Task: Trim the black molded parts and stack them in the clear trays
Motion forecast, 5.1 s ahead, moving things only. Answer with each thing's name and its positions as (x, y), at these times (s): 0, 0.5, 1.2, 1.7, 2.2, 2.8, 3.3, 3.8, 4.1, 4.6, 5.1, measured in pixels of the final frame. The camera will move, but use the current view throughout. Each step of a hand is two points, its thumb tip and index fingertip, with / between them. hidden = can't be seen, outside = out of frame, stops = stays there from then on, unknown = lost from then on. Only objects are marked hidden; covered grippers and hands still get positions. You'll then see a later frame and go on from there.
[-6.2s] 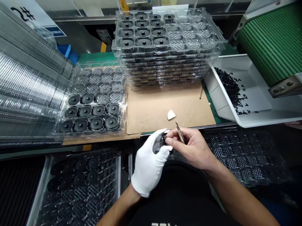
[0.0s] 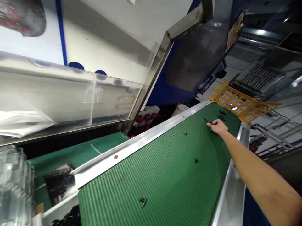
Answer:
black molded disc: (211, 123) (200, 123) hidden hidden hidden hidden hidden hidden hidden hidden hidden
right hand: (209, 122)/(212, 124) (198, 124)/(202, 124) unknown

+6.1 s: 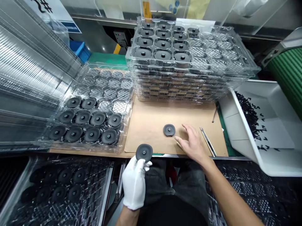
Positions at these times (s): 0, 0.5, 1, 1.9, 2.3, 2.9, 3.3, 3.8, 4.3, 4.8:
black molded disc: (144, 153) (153, 159) (163, 175) (174, 200) (178, 206) (171, 202) (168, 181) (169, 183) (172, 183) (175, 182)
cream wedge-shaped sponge: (179, 144) (192, 160) outside outside outside outside outside outside outside outside
left hand: (145, 158)/(147, 159) (152, 168)/(154, 164) (164, 187)/(163, 178) (167, 198)/(173, 191) (168, 199)/(177, 190) (161, 195)/(171, 187) (163, 189)/(166, 180) (168, 194)/(169, 181) (172, 194)/(172, 182) (173, 192)/(175, 183)
right hand: (176, 139)/(181, 126) (185, 156)/(186, 152) (183, 209)/(178, 203) (186, 198)/(177, 194) (193, 198)/(182, 195) (198, 207)/(187, 205) (184, 214)/(175, 212) (210, 189)/(208, 181) (200, 203)/(194, 196) (200, 202)/(197, 194)

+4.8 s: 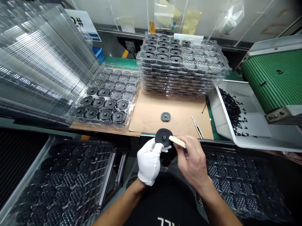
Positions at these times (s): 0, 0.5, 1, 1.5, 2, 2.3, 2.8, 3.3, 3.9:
black molded disc: (164, 137) (167, 154) (163, 140) (163, 142) (163, 136) (158, 136) (163, 144) (148, 131) (139, 132)
cream wedge-shaped sponge: (177, 142) (168, 147) (174, 145) (171, 142) (165, 141) (168, 146) (169, 140) (180, 140) (178, 145)
left hand: (162, 142)/(164, 139) (162, 146)/(169, 146) (156, 141)/(159, 137) (159, 143)/(161, 139) (162, 143)/(162, 137) (157, 141)/(157, 136) (162, 146)/(163, 140) (153, 132)/(154, 132) (152, 134)/(151, 132)
right hand: (179, 144)/(176, 138) (172, 149)/(166, 147) (174, 148)/(172, 144) (170, 145)/(167, 141) (167, 145)/(164, 140) (170, 148)/(166, 144) (172, 140)/(168, 137) (178, 143)/(177, 139) (176, 147)/(176, 143)

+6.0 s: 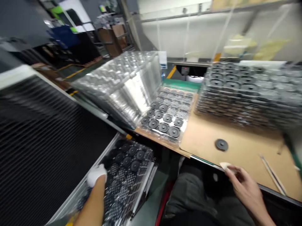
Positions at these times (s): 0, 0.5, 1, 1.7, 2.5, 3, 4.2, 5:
black molded disc: (221, 145) (221, 142) (232, 162) (227, 161) (227, 169) (228, 175) (229, 175) (227, 157)
cream wedge-shaped sponge: (226, 167) (224, 133) (273, 158) (272, 182) (271, 188) (270, 190) (266, 187) (263, 191)
right hand: (227, 170)/(227, 167) (218, 145)/(224, 131) (237, 176)/(274, 160) (264, 186)/(260, 176) (267, 194)/(259, 186) (266, 191)/(258, 185) (269, 193)/(255, 183) (259, 194)/(253, 182)

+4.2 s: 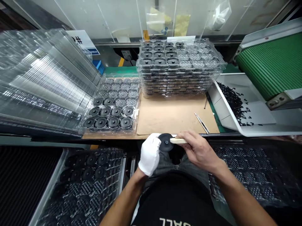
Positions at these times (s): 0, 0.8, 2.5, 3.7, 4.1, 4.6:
black molded disc: (166, 143) (163, 129) hidden (164, 137) (169, 139) (168, 143)
cream wedge-shaped sponge: (178, 141) (173, 145) (179, 138) (179, 124) stops
left hand: (161, 137)/(165, 140) (161, 134)/(163, 133) unknown
right hand: (184, 143)/(175, 141) (177, 148)/(171, 141) (182, 141)/(176, 136) (178, 125)/(179, 122) (180, 135)/(174, 131) (175, 146)/(173, 139)

